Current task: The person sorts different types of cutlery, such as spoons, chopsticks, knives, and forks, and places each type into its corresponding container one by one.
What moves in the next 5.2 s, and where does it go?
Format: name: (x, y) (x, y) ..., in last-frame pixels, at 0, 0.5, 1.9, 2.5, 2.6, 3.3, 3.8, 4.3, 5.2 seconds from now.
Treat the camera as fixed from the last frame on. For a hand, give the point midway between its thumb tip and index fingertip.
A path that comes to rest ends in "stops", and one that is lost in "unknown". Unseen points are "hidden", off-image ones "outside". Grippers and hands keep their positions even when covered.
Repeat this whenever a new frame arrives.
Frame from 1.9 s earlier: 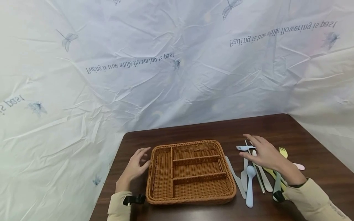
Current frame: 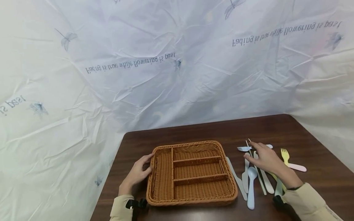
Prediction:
pale grey plastic knife: (246, 174) (246, 174) (248, 173) (249, 172) (250, 172) (249, 164) (248, 162) (243, 157) (222, 161)
right hand: (250, 150) (247, 157) (246, 158) (244, 156) (243, 156) (241, 149) (236, 145) (230, 146) (210, 155)

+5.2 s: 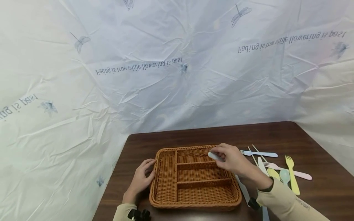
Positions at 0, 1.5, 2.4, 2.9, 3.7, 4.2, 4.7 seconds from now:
pale grey plastic knife: (227, 165) (203, 187) (206, 194) stops
right hand: (214, 158) (188, 187) (189, 189) (192, 182) (208, 169) (215, 166) (223, 163)

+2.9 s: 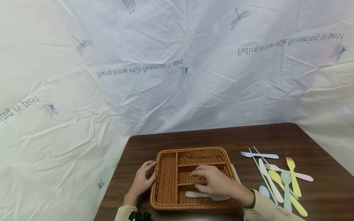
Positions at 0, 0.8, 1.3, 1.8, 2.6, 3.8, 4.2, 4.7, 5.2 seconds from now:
pale grey plastic knife: (238, 179) (238, 179) (238, 179) (238, 179) (238, 179) (238, 179) (243, 187) (244, 189) (251, 185)
right hand: (193, 183) (209, 171) (216, 167) (224, 164) (234, 163) (238, 170) (238, 172) (238, 175) (241, 175)

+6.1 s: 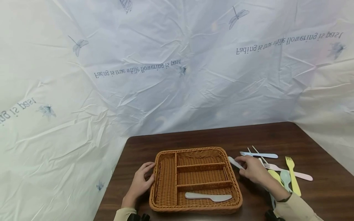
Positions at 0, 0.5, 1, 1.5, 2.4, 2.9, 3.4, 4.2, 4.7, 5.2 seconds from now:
pale grey plastic knife: (248, 173) (249, 169) (248, 165) (240, 165) (228, 169) (218, 175) (214, 180) (212, 186) (210, 198) (210, 198)
right hand: (240, 167) (243, 166) (241, 162) (233, 162) (221, 167) (211, 175) (206, 180) (203, 187) (201, 189) (207, 180)

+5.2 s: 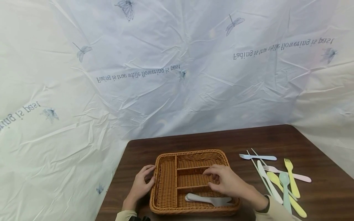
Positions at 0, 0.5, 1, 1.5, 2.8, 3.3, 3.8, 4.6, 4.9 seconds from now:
right hand: (206, 181) (213, 174) (220, 168) (229, 162) (246, 153) (254, 156) (258, 161) (260, 167) (260, 167)

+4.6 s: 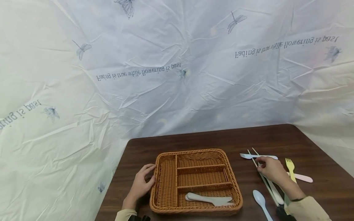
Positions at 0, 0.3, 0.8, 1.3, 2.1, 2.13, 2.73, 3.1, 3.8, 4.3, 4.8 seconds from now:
white plastic knife: (270, 183) (271, 183) (271, 183) (270, 183) (272, 183) (272, 183) (269, 179) (267, 175) (260, 171) (257, 169) (251, 167)
right hand: (261, 166) (261, 167) (262, 168) (263, 169) (261, 168) (261, 168) (256, 163) (252, 161) (246, 157) (242, 155) (236, 154)

